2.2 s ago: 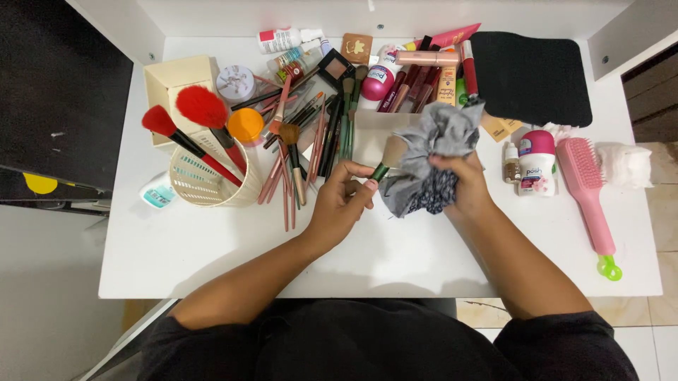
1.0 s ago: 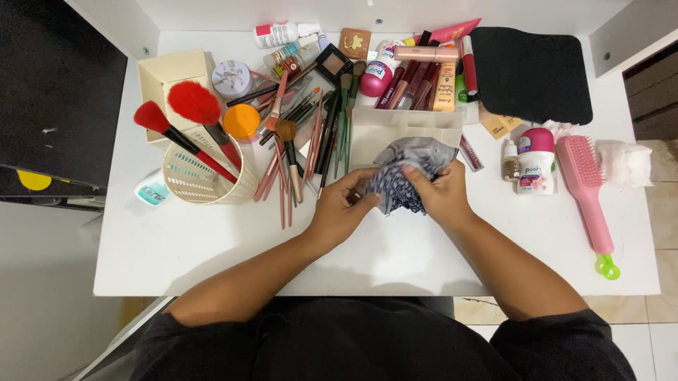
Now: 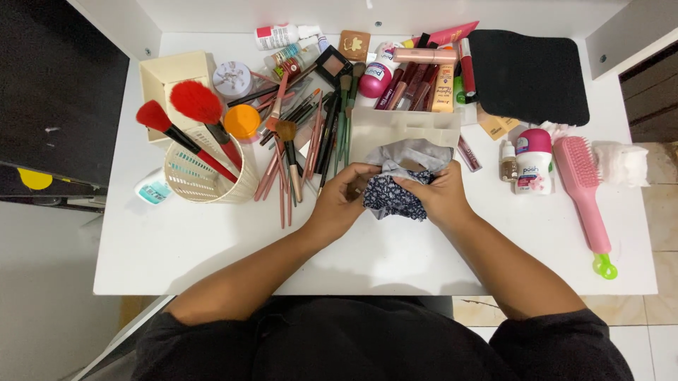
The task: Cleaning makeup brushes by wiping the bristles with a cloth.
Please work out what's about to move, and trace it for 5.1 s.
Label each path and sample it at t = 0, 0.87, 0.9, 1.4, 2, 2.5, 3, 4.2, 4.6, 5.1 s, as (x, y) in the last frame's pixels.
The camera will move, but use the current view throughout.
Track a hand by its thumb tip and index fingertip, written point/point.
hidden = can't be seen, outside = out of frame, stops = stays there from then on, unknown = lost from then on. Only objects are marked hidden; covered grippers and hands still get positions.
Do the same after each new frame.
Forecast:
grey and navy floral cloth: (405, 180) (423, 167) (417, 169) (411, 166) (413, 182) (429, 163) (403, 186) (393, 211) (382, 215) (385, 220)
large green-handled powder brush: (366, 184) (370, 169) (371, 167) (373, 167) (390, 182) (388, 181) (381, 164) (370, 185) (349, 168) (348, 160)
left hand: (378, 196)/(380, 171) (361, 172)/(375, 159) (360, 172)/(374, 158) (363, 177)/(371, 168) (381, 193)/(378, 192) (376, 189)/(379, 174) (374, 189)/(368, 167) (374, 189)/(376, 177) (339, 160)/(344, 147) (332, 150)/(350, 145)
right hand: (396, 181)/(398, 162) (441, 153)/(412, 134) (426, 162)/(403, 142) (419, 183)/(419, 141) (412, 167)/(403, 151) (452, 139)/(430, 130) (393, 204)/(379, 179) (384, 200)/(375, 185) (383, 195)/(369, 194) (381, 198)/(374, 195)

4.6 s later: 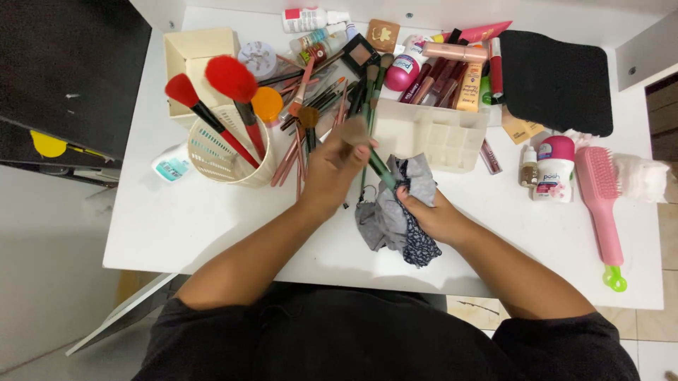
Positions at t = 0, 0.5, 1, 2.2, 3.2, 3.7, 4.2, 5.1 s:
grey and navy floral cloth: (399, 210) (402, 216) (403, 213) (395, 213) (436, 169) (440, 185) stops
large green-handled powder brush: (374, 159) (373, 151) (404, 175) (369, 149) (389, 159) (407, 183) (398, 183) (399, 182)
left hand: (365, 149)/(370, 137) (359, 138)/(375, 136) (402, 183)/(400, 185) (382, 160)/(385, 148) (388, 166)/(398, 173) (409, 194)/(405, 192) (410, 191)/(400, 176) (410, 191)/(402, 175)
right hand: (402, 189)/(387, 188) (400, 193)/(392, 189) (415, 181)/(402, 166) (397, 184)/(390, 169) (439, 212)/(438, 208) (408, 187)/(421, 154) (425, 188)/(426, 185) (428, 175)/(424, 175)

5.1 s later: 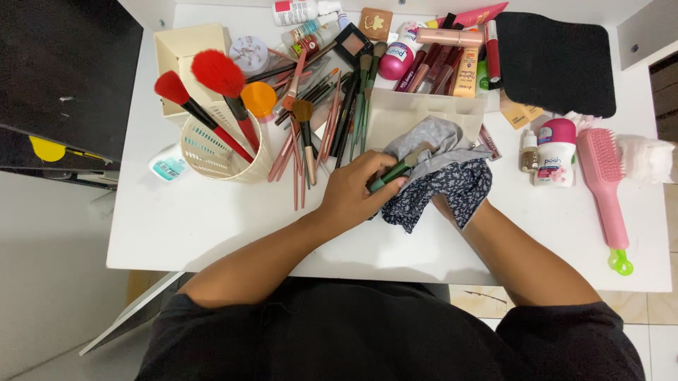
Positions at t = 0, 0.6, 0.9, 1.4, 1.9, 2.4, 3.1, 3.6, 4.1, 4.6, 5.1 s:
grey and navy floral cloth: (439, 173) (435, 177) (437, 177) (436, 177) (431, 181) (442, 176) (314, 202) (278, 182) (304, 180) (398, 170) (458, 144)
large green-handled powder brush: (392, 175) (395, 177) (393, 177) (391, 177) (391, 175) (386, 172) (239, 206) (214, 142) (219, 138) (203, 117) (203, 117)
left hand: (403, 183)/(394, 167) (403, 186)/(396, 176) (402, 185)/(392, 168) (402, 186)/(391, 166) (399, 182)/(392, 168) (396, 184)/(392, 165) (219, 215)/(212, 203) (203, 160)/(184, 143) (205, 148)/(145, 122) (244, 144)/(226, 155) (361, 109)/(356, 103)
right hand: (424, 165)/(420, 165) (405, 177)/(404, 166) (413, 182)/(409, 174) (414, 173)/(410, 159) (399, 184)/(393, 169) (465, 141)/(428, 140) (268, 211)/(255, 182) (265, 167)/(251, 135) (292, 160)/(273, 145) (396, 169)/(386, 161) (430, 165)/(427, 161)

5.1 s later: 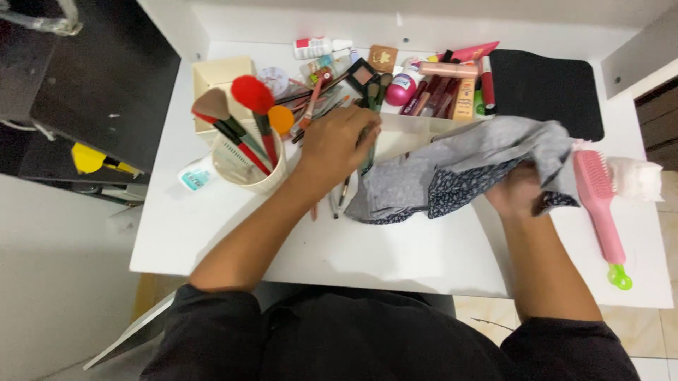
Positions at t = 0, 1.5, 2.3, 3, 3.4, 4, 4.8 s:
grey and navy floral cloth: (466, 167) (455, 175) (453, 200) (464, 196) (445, 205) (450, 200) (443, 201)
slim green-handled makeup brush: (372, 106) (423, 132) (411, 198) (413, 192) stops
left hand: (378, 130)/(374, 125) (411, 157)/(415, 130) (405, 209)/(409, 193) (403, 207)/(403, 191) (400, 207)/(403, 192) (400, 202)/(405, 188) (396, 202)/(405, 188)
right hand: (440, 186)/(437, 183) (440, 165)/(439, 139) (436, 208)/(434, 203) (460, 178)/(446, 170) (423, 201)/(413, 192) (454, 184)/(437, 175) (418, 201)/(424, 184)

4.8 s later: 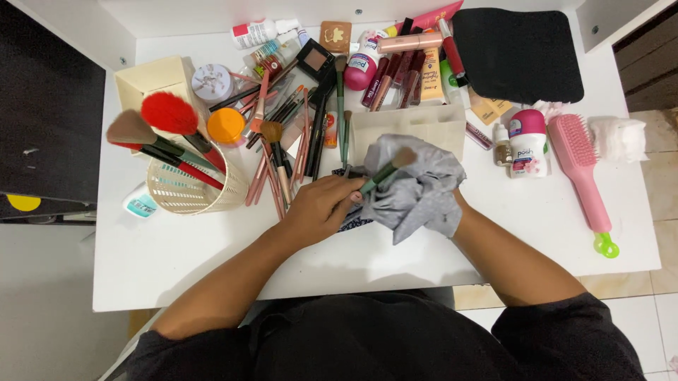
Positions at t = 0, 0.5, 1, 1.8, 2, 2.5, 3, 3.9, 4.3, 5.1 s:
grey and navy floral cloth: (408, 188) (425, 178) (424, 178) (422, 184) (426, 179) (415, 183) (400, 196) (410, 191) (401, 205) (378, 215)
slim green-handled makeup brush: (373, 183) (371, 187) (372, 184) (379, 189) (381, 188) (368, 172) (381, 195) (393, 187) (401, 176) (321, 164)
left hand: (357, 197)/(364, 180) (358, 199)/(366, 183) (359, 196)/(366, 182) (362, 200)/(370, 191) (366, 200)/(372, 188) (354, 187)/(368, 187) (367, 200)/(375, 205) (374, 204)/(384, 211) (373, 211)/(367, 206) (321, 166)/(325, 162)
right hand: (382, 192)/(385, 173) (412, 164)/(405, 152) (375, 173)/(385, 162) (424, 172)/(412, 170) (420, 167)/(409, 163) (381, 175)/(376, 170) (380, 186)/(375, 178) (390, 204)/(385, 192) (390, 209)/(385, 196) (374, 207)/(378, 207)

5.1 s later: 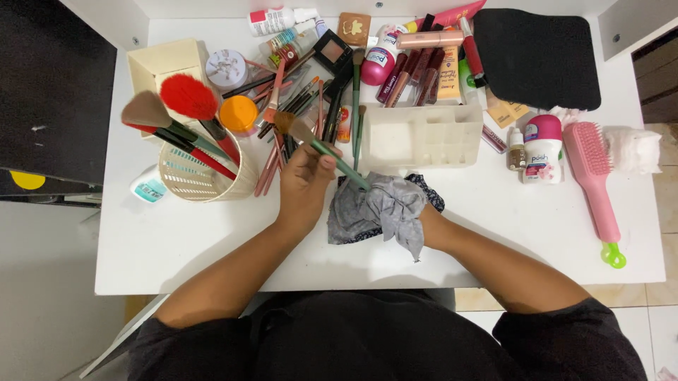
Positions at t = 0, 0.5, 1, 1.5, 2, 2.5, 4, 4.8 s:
grey and navy floral cloth: (383, 212) (385, 210) (388, 208) (387, 206) (377, 233) (380, 224) (406, 191) (372, 178)
slim green-handled makeup brush: (331, 158) (329, 152) (300, 146) (337, 157) (344, 164) (345, 170) (356, 181) (286, 177)
left hand: (330, 159)/(335, 155) (324, 155)/(335, 146) (282, 141)/(292, 138) (329, 158)/(341, 150) (339, 167)/(356, 165) (340, 166)/(356, 173) (369, 195)/(362, 182) (326, 179)/(299, 174)
right hand: (380, 204)/(383, 204) (387, 203)/(395, 205) (391, 192)/(384, 188) (385, 197)/(379, 191) (380, 203)/(375, 197) (373, 207)/(369, 200) (407, 178)/(396, 165) (423, 202)/(397, 171)

